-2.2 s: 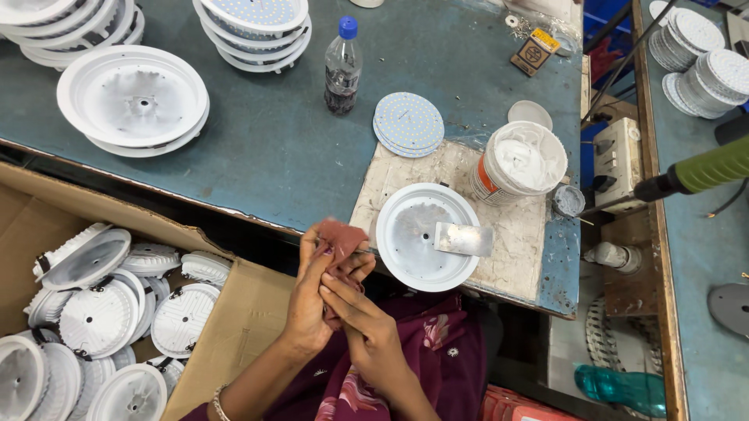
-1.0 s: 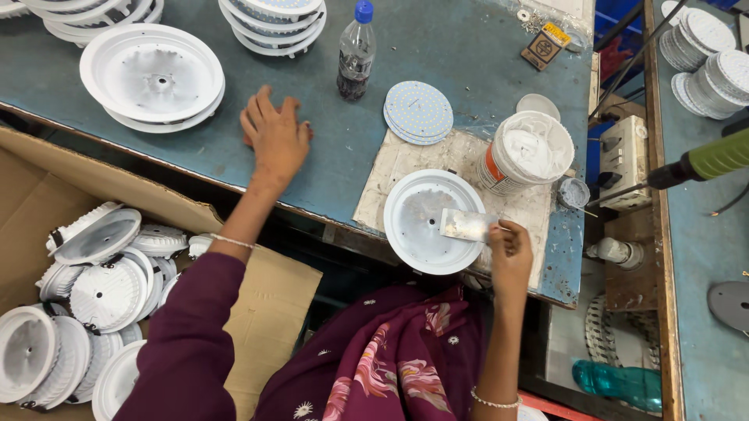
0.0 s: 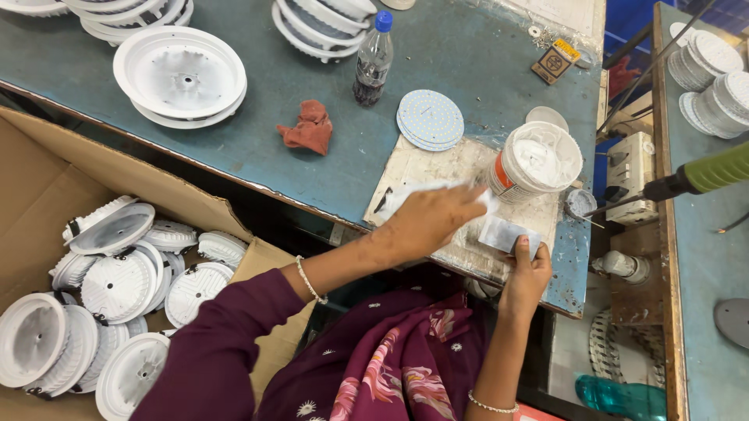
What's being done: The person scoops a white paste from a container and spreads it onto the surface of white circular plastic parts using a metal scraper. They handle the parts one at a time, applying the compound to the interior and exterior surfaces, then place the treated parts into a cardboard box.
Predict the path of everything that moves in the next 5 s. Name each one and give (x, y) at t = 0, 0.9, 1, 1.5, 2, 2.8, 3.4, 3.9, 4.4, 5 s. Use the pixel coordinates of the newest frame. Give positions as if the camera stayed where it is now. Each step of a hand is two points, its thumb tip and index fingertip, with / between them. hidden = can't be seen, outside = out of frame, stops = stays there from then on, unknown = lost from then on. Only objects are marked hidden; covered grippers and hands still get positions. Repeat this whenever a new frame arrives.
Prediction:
metal scraper: (509, 237) (516, 239) (524, 238) (573, 148) (549, 161) (565, 139) (566, 149) (453, 201) (447, 232) (454, 196)
white round plastic housing: (431, 201) (447, 221) (450, 219) (448, 221) stops
left hand: (458, 216)/(482, 200) (422, 197)/(446, 173) (422, 198)/(446, 174) (425, 193)/(444, 174) (426, 193)/(445, 175) (427, 192)/(445, 174) (429, 190)/(442, 175) (428, 183)/(442, 178) (426, 184)/(441, 179) (424, 176)/(447, 180)
right hand: (524, 238)/(519, 237) (531, 245)/(528, 239) (538, 247)/(538, 239) (585, 163)/(586, 147) (557, 167)/(546, 160) (568, 141)/(572, 125) (591, 161)/(586, 148) (469, 235)/(465, 208) (463, 254)/(458, 236) (463, 190)/(472, 206)

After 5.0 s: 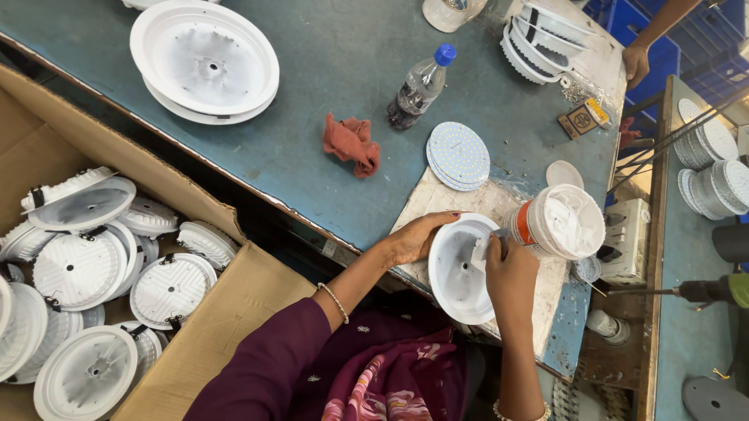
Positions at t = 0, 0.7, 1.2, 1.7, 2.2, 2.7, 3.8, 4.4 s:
metal scraper: (491, 248) (450, 271) (479, 298) (477, 279) (462, 274) (474, 282) (481, 247) (480, 238)
right hand: (493, 237)/(497, 253) (462, 288)/(440, 264) (506, 307)/(483, 293) (491, 288)/(488, 274) (460, 276)/(463, 262) (480, 289)/(483, 277) (492, 252)/(483, 236) (475, 243)/(476, 238)

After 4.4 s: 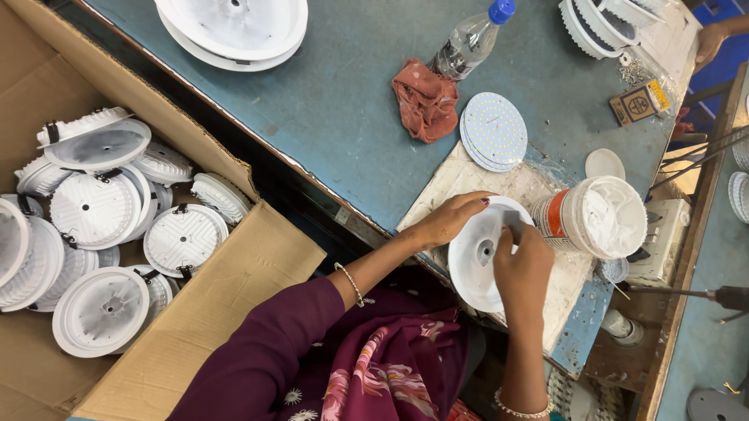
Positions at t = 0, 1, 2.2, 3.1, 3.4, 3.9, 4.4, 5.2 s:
metal scraper: (511, 226) (489, 283) (494, 280) (536, 264) (521, 254) (534, 230) (527, 237) (549, 283)
left hand: (483, 204)/(496, 198) (485, 205)/(499, 199) (483, 207)/(498, 201) (484, 206)/(497, 200) (485, 205)/(498, 199) (488, 206)/(499, 201) (484, 206)/(496, 200) (510, 239)/(528, 210)
right hand: (505, 230)/(507, 225) (495, 289)/(482, 264) (484, 288)/(491, 259) (538, 276)/(528, 258) (528, 260)/(524, 245) (518, 233)/(522, 228) (531, 249)/(527, 236) (539, 285)/(547, 275)

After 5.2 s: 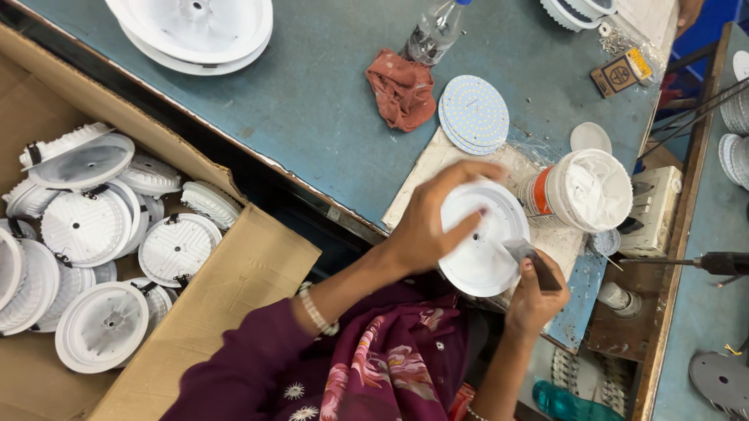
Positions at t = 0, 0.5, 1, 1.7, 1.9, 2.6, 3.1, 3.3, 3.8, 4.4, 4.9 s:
metal scraper: (524, 257) (531, 264) (533, 265) (540, 272) (538, 270) (548, 272) (539, 272) (536, 274) (534, 258) stops
white round plastic housing: (482, 237) (497, 241) stops
round LED plate: (475, 111) (475, 111) (475, 111) (475, 111) (477, 116) (477, 174) (459, 214) (460, 220) (477, 259) (551, 299) (550, 293)
green electric screwdriver: (726, 263) (726, 263) (726, 263) (726, 263) (726, 263) (726, 263) (726, 263) (726, 263) (726, 263) outside outside
left hand: (479, 217)/(494, 186) (386, 347)/(406, 317) (353, 250)/(357, 219) (498, 154)/(498, 111) (489, 155)/(497, 71) (457, 140)/(515, 148) (427, 170)/(504, 192) (428, 177)/(506, 199) (483, 278)/(517, 233) (552, 342)/(572, 280) (551, 335)/(571, 277)
right hand: (525, 261)/(532, 250) (526, 264)/(533, 254) (519, 262)/(525, 252) (522, 266)/(523, 255) (520, 263)/(522, 252) (530, 260)/(528, 249) (527, 260)/(528, 263) (526, 262)/(526, 266) (671, 293)/(726, 307) outside outside

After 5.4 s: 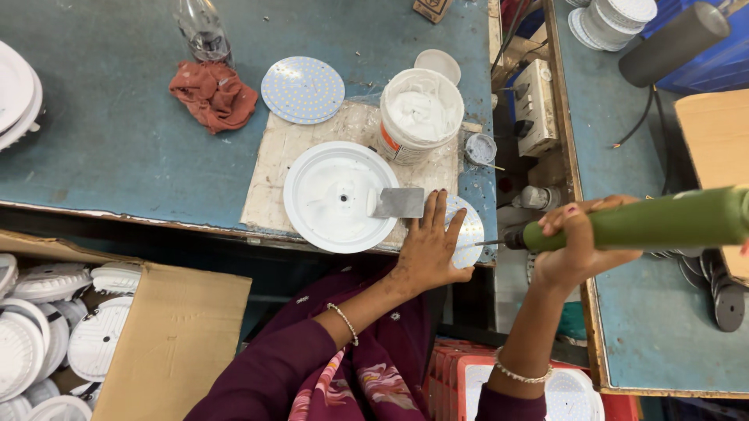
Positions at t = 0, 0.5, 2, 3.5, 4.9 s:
metal scraper: (398, 203) (398, 203) (424, 192) (405, 233) (369, 278)
round LED plate: (454, 232) (457, 229) (290, 198) (342, 238) (347, 262)
green electric screwdriver: (638, 226) (629, 199) (593, 103) stops
left hand: (469, 271)/(459, 208) (469, 270)/(467, 214) (232, 182)/(307, 161) (320, 231)/(350, 207) (339, 234)/(371, 202)
right hand: (578, 208)/(596, 212) (633, 171)/(642, 184) (427, 187)/(431, 179) (404, 235)/(403, 228) (361, 266)/(366, 244)

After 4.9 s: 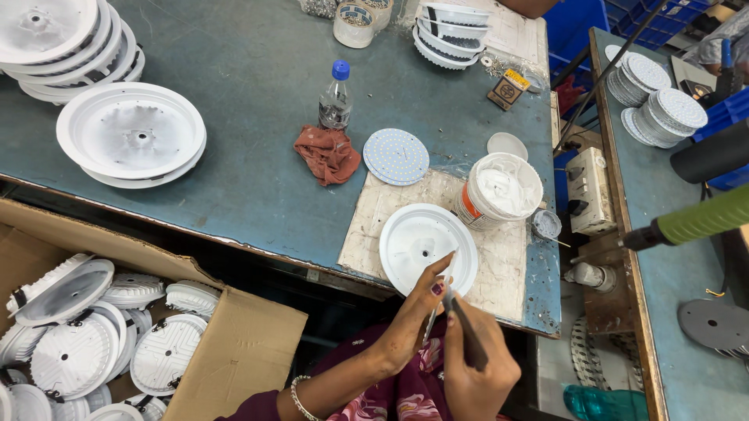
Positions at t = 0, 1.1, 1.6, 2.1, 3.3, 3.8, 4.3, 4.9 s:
metal scraper: (465, 327) (470, 302) (457, 340) (453, 349) (453, 289) (452, 325) (481, 281) (485, 319)
round LED plate: (434, 310) (442, 301) (438, 295) (432, 295) (433, 290) (430, 289) (443, 302) (443, 299)
left hand: (436, 284)/(453, 258) (426, 253)/(460, 266) (412, 248)/(459, 265) (403, 244)/(454, 258) (410, 266)/(443, 264) (405, 269)/(441, 264) (428, 290)/(448, 260) (425, 285)/(449, 262)
right hand: (453, 315)/(458, 296) (462, 293)/(455, 271) (453, 335)/(440, 313) (461, 352)/(439, 326) (462, 302)/(459, 279) (464, 334)/(460, 312) (472, 280)/(475, 279) (471, 311)/(478, 291)

